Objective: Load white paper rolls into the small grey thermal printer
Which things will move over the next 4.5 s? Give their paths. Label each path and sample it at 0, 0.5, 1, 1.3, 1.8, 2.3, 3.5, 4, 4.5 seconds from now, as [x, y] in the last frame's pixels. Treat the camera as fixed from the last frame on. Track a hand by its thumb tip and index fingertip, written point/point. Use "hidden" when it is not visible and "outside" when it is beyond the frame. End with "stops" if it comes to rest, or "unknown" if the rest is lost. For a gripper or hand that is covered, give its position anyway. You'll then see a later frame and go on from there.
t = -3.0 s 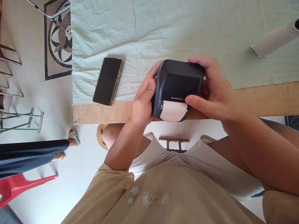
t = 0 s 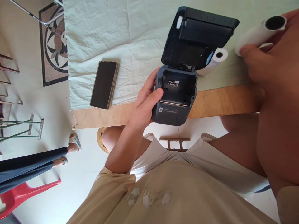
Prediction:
white paper roll with wide black core: hidden [269, 34] [192, 85] [182, 83] [175, 94] [178, 96] hidden hidden hidden
left hand: [158, 87]/[166, 70] [158, 87]/[165, 70] [157, 87]/[165, 71] [155, 90]/[165, 69] [159, 99]/[166, 69] [167, 118]/[161, 67] [167, 95]/[165, 74] [163, 96]/[164, 72] [161, 96]/[162, 72]

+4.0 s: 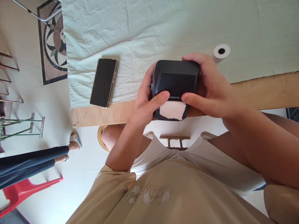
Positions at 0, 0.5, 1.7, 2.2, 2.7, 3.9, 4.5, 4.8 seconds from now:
white paper roll with narrow core: [220, 54] [220, 54] [220, 54] [220, 54] [220, 54] [179, 82] [175, 89] [177, 91]
white paper roll with wide black core: hidden hidden [176, 82] [232, 50] [277, 24] [282, 26] stops
left hand: [163, 94]/[164, 70] [161, 93]/[162, 69] [154, 72]/[164, 64] [157, 79]/[169, 66] [157, 77]/[170, 65] [158, 76]/[169, 74] [147, 84]/[167, 67] [172, 99]/[165, 66]
right hand: [180, 100]/[176, 62] [179, 99]/[176, 62] [199, 57]/[195, 64] unknown

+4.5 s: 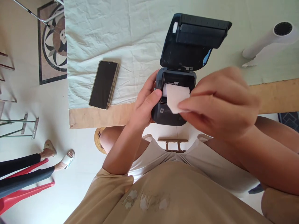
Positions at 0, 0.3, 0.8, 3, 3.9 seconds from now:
small grey thermal printer: [174, 93] [175, 93] [176, 87] [174, 89] [175, 91]
white paper roll with narrow core: [175, 93] [176, 96] [176, 93] [175, 88] [258, 40]
left hand: [148, 88]/[167, 72] [172, 103]/[165, 71] [167, 111]/[156, 66] [153, 87]/[169, 74] [160, 83]/[169, 75]
right hand: [181, 100]/[180, 111] [201, 90]/[196, 78] [188, 78]/[194, 73] [221, 39]/[222, 57] [225, 49]/[238, 45]

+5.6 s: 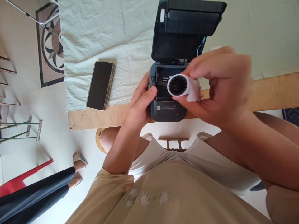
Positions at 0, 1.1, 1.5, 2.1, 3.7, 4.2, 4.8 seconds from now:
small grey thermal printer: [168, 90] [172, 85] [171, 89] [171, 89] [166, 90] stops
white paper roll with narrow core: [216, 49] [216, 49] [216, 49] [216, 49] [216, 49] [216, 49] [205, 63]
white paper roll with wide black core: [183, 86] [172, 96] hidden hidden [170, 93] [213, 66] [277, 25]
left hand: [155, 77]/[163, 78] [174, 99]/[156, 68] [163, 86]/[156, 64] [146, 71]/[162, 69] [150, 84]/[163, 75] [150, 85]/[160, 74] [151, 80]/[160, 78]
right hand: [171, 95]/[179, 87] [199, 65]/[192, 50] [175, 97]/[175, 62] [175, 101]/[177, 62] [176, 94]/[174, 75] unknown

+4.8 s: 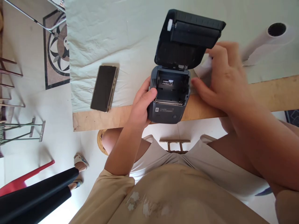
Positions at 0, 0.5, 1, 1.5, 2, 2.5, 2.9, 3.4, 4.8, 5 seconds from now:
white paper roll with narrow core: [206, 67] [222, 56] [201, 73] [171, 88] [170, 99] [171, 97] [168, 111] hidden hidden hidden
left hand: [154, 84]/[162, 82] [153, 85]/[162, 82] [154, 81]/[164, 83] [153, 80]/[164, 84] [150, 93]/[159, 75] [165, 106]/[158, 71] [168, 101]/[161, 77] [162, 92]/[158, 73] [144, 77]/[159, 73] [145, 76]/[159, 74]
right hand: [194, 80]/[199, 51] [221, 55]/[218, 34] [188, 83]/[186, 69] [184, 88]/[180, 93] [170, 110]/[176, 116] [198, 67]/[208, 19] [170, 100]/[173, 81] [169, 101]/[170, 70] [181, 93]/[175, 69] [179, 101]/[174, 67]

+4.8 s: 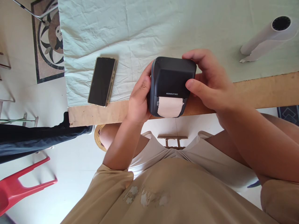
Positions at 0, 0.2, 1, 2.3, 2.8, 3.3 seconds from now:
white paper roll with narrow core: hidden hidden [172, 85] [259, 33] [211, 56] [211, 57]
left hand: [145, 68]/[161, 65] [147, 67]/[161, 66] [160, 69]/[165, 66] [158, 75]/[165, 68] stops
right hand: [183, 86]/[177, 62] [180, 94]/[176, 60] [211, 39]/[218, 53] [234, 46]/[239, 24] [204, 69]/[206, 50] unknown

